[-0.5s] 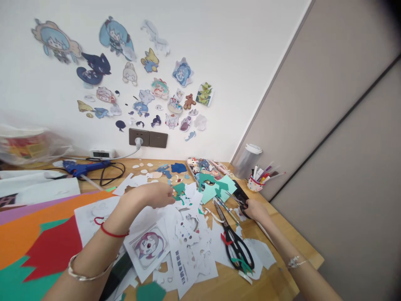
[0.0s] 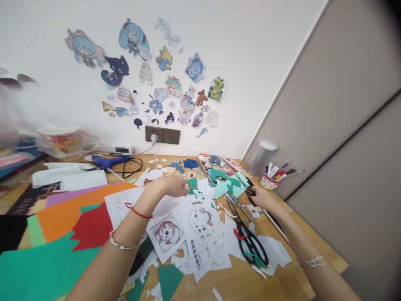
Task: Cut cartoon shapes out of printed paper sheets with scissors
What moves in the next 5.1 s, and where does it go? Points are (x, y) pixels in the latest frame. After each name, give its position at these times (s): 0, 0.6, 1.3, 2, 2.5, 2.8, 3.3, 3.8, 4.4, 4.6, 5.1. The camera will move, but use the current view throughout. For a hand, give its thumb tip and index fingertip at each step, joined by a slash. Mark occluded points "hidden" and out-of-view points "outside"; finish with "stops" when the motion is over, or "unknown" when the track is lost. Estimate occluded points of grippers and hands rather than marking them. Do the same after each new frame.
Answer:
black-handled scissors: (249, 190) (210, 155) (239, 144) (236, 146) (207, 172) (208, 170) (214, 172) (216, 175) (220, 175) (221, 175) (224, 177)
white printed sheet with blue title: (204, 236) (200, 241) (199, 125) (197, 143) (185, 123) (193, 133) (201, 140) (205, 141) (206, 140) (207, 138) (208, 137)
left hand: (189, 196)/(184, 194) (207, 214)/(204, 209) (187, 130)/(189, 136) (201, 143)/(194, 155) (188, 133)/(181, 149) (196, 139)/(185, 157) (204, 145)/(193, 161) (205, 146)/(196, 164) (213, 144)/(205, 162) (214, 143)/(205, 161) (212, 145)/(208, 165)
right hand: (244, 194)/(246, 196) (198, 162)/(205, 163) (221, 147)/(228, 149) (216, 152)/(223, 148) (201, 178)/(199, 190) (208, 181)/(199, 192) (212, 185)/(207, 192) (217, 190)/(208, 192) (218, 192)/(209, 193) (217, 190)/(208, 192) (214, 191)/(202, 194)

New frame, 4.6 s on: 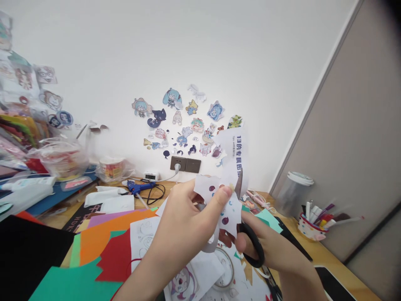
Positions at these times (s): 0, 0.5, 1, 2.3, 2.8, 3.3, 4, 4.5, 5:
black-handled scissors: (242, 221) (245, 223) (247, 223) (243, 220) (240, 217) (236, 221) (234, 225) (236, 232) (238, 235)
white printed sheet with blue title: (227, 187) (227, 186) (229, 188) (230, 187) (225, 187) (227, 190) (221, 200) (219, 216) (221, 218)
left hand: (233, 187)/(226, 203) (232, 189)/(229, 208) (232, 191)/(229, 212) (237, 194)/(232, 215) (238, 194)/(230, 204) (225, 195)/(215, 216) (215, 205)/(218, 223) (216, 216)/(192, 236) (215, 218)/(200, 236)
right hand: (238, 240)/(229, 237) (235, 240)/(223, 239) (226, 249)/(227, 243) (220, 255)/(211, 240) (216, 237)/(199, 215) (218, 250)/(234, 247) (223, 264)/(239, 252) (238, 279)/(246, 263) (238, 280)/(250, 258)

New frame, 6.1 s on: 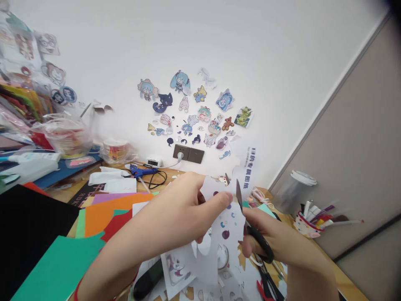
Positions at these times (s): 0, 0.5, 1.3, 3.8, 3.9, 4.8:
black-handled scissors: (245, 220) (247, 224) (248, 219) hidden (251, 208) (247, 223)
white printed sheet with blue title: (228, 213) (230, 211) (238, 199) (243, 189) (241, 187) (235, 208)
left hand: (228, 194)/(206, 223) (231, 195)/(221, 219) (236, 183)/(234, 195) (237, 177)/(240, 199) (236, 176)/(237, 197) (233, 193)/(225, 209)
right hand: (232, 248)/(238, 239) (233, 257)/(246, 244) (244, 244)/(238, 235) unknown

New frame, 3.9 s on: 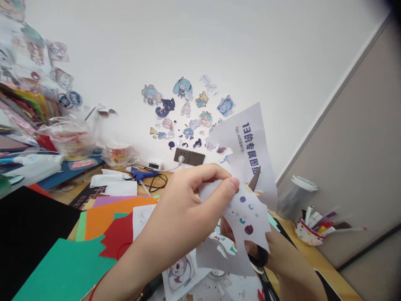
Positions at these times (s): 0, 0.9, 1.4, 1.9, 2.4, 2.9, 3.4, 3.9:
black-handled scissors: (253, 213) (249, 228) (256, 212) (261, 202) (250, 199) stops
white printed sheet with blue title: (243, 192) (237, 213) (242, 197) (245, 183) (238, 171) (235, 172) stops
left hand: (238, 182)/(240, 202) (236, 198)/(228, 213) (235, 222)/(244, 200) (277, 230)/(250, 226) (239, 175)/(231, 197) (235, 180)/(230, 199) (236, 183)/(231, 199) (234, 181)/(230, 205)
right hand: (242, 246)/(224, 235) (240, 272)/(239, 254) (250, 239)/(224, 223) (242, 211)/(228, 204) (248, 230)/(235, 225) (250, 234)/(238, 231) (251, 235)/(236, 228) (240, 231)/(225, 226)

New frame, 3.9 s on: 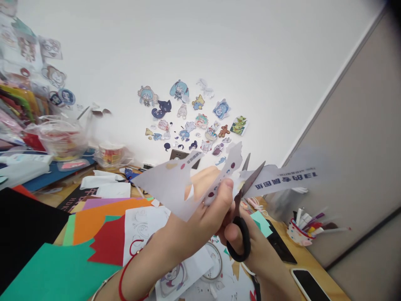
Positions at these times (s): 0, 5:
white printed sheet with blue title: (226, 171) (237, 202)
left hand: (225, 183)/(220, 206) (219, 178)/(213, 192)

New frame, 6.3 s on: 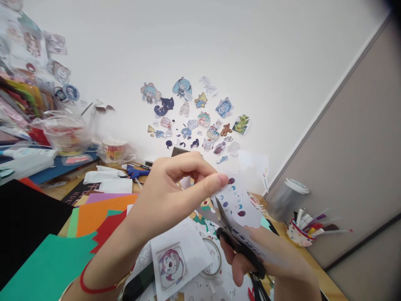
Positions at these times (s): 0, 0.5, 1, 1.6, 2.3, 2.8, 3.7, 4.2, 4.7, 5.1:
black-handled scissors: (230, 232) (240, 215) (238, 208) (234, 203) (288, 198) (291, 198) (290, 196) (230, 197) stops
white printed sheet with blue title: (241, 203) (253, 196) (267, 179) (260, 178) (166, 198) stops
tiny paper cutout: hidden hidden hidden hidden (240, 198) (242, 198) (240, 195) (233, 180) stops
left hand: (224, 178)/(220, 193) (229, 171)/(226, 166) (230, 183)/(233, 189) (224, 176)/(225, 186) (235, 200)/(229, 210) (238, 198)/(239, 207) (237, 191)/(238, 199) (232, 177)/(229, 188) (231, 180)/(229, 193) (230, 180)/(228, 193)
right hand: (220, 281)/(235, 258) (222, 250)/(232, 241) (217, 228)/(228, 227) (216, 221)/(231, 234) (243, 198)/(255, 200) (247, 191)/(261, 199) (248, 188)/(259, 194) (221, 215)/(210, 211) (218, 214)/(204, 205) (217, 211)/(204, 197)

